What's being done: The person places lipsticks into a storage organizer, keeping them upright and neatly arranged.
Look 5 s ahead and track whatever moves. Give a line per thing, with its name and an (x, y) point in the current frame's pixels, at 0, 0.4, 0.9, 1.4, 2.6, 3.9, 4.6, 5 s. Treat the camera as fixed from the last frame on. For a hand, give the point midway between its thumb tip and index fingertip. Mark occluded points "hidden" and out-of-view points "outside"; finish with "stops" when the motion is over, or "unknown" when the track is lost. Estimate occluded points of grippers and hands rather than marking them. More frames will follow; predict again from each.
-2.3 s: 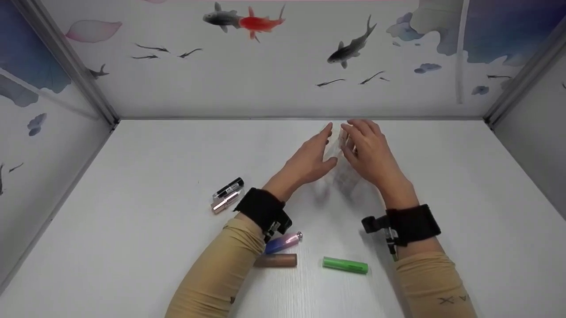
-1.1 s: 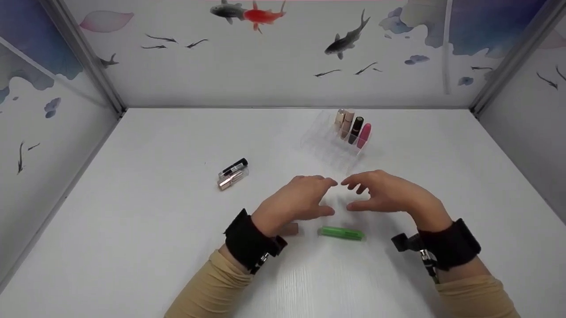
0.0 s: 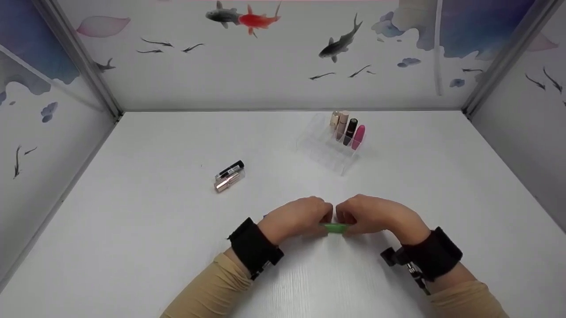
green lipstick tube: (337, 228) (335, 219) (331, 185) (331, 162) (328, 123) (327, 109) (328, 115) (327, 118)
left hand: (328, 225) (328, 216) (333, 185) (337, 158) (333, 115) (331, 103) (331, 109) (332, 111)
right hand: (349, 229) (346, 220) (337, 192) (334, 171) (330, 116) (335, 106) (337, 112) (336, 115)

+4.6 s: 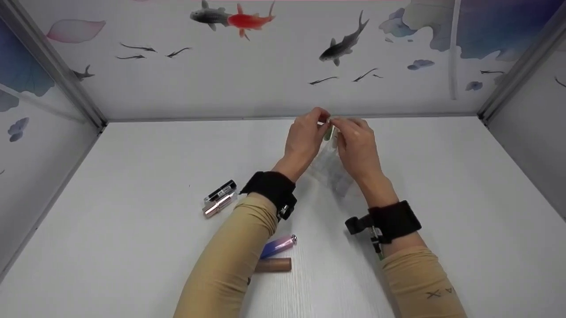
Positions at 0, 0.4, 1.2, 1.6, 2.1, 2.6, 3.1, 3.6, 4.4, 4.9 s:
blue and pink gradient lipstick: (278, 246) (278, 246) (278, 246) (278, 246) (278, 246) (278, 246) (278, 246) (276, 247) (279, 232) (290, 181)
left hand: (333, 123) (334, 125) (335, 130) (331, 131) (316, 145) (293, 182) (276, 224) (273, 243) (282, 230) (298, 184)
right hand: (339, 127) (339, 129) (338, 133) (338, 131) (334, 137) (313, 180) (302, 219) (296, 238) (293, 225) (298, 179)

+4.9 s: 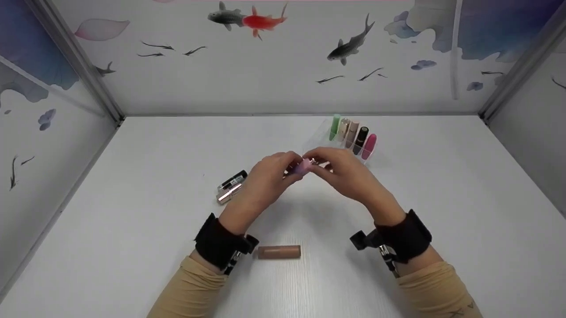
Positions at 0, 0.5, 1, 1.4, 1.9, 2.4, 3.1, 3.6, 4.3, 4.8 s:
blue and pink gradient lipstick: (301, 168) (302, 153) (310, 142) (313, 128) (320, 115) (322, 113) (326, 119) (328, 120) stops
left hand: (307, 172) (308, 156) (313, 140) (314, 130) (324, 116) (328, 114) (331, 117) (334, 118) (335, 122) (333, 129)
right hand: (308, 166) (309, 151) (316, 137) (319, 125) (329, 117) (332, 117) (335, 123) (337, 124) (334, 128) (334, 129)

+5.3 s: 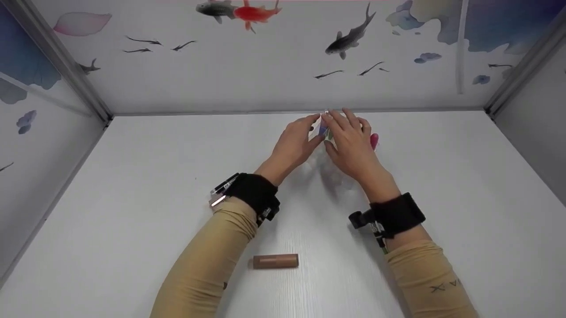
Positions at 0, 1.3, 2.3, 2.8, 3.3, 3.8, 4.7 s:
brown lipstick tube: (276, 261) (276, 261) (278, 244) (285, 228) (295, 208) (304, 196) (335, 163)
left hand: (325, 128) (263, 247) (269, 247) (282, 229) (294, 213) (301, 203) (332, 170)
right hand: (328, 131) (300, 234) (295, 249) (299, 234) (307, 215) (315, 200) (349, 161)

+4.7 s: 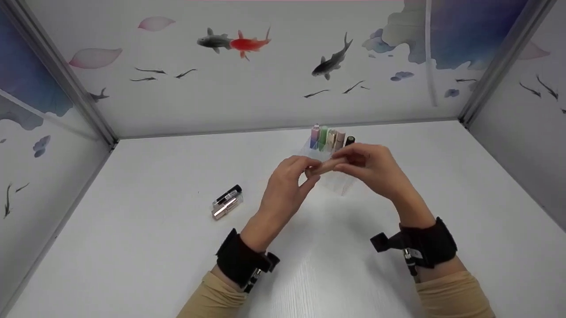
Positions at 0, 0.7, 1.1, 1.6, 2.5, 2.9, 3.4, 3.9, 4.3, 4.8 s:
brown lipstick tube: (325, 167) (353, 146) (357, 148) (357, 152) (355, 156) (354, 159) stops
left hand: (323, 173) (355, 148) (361, 146) (359, 150) (359, 156) (356, 159) (356, 162) (356, 165) (355, 166) (343, 165)
right hand: (338, 165) (360, 141) (363, 141) (362, 145) (360, 150) stops

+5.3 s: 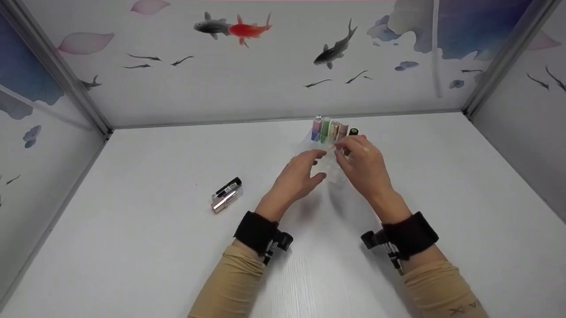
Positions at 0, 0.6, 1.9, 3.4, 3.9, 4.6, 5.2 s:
shiny rose-gold lipstick: (226, 201) hidden (229, 195) (267, 174) (297, 152) (329, 136) (348, 141)
left hand: (329, 165) (279, 181) (233, 197) (268, 179) (301, 155) (332, 137) (348, 140)
right hand: (340, 151) (299, 168) (237, 197) (276, 169) (305, 149) (337, 131) (351, 133)

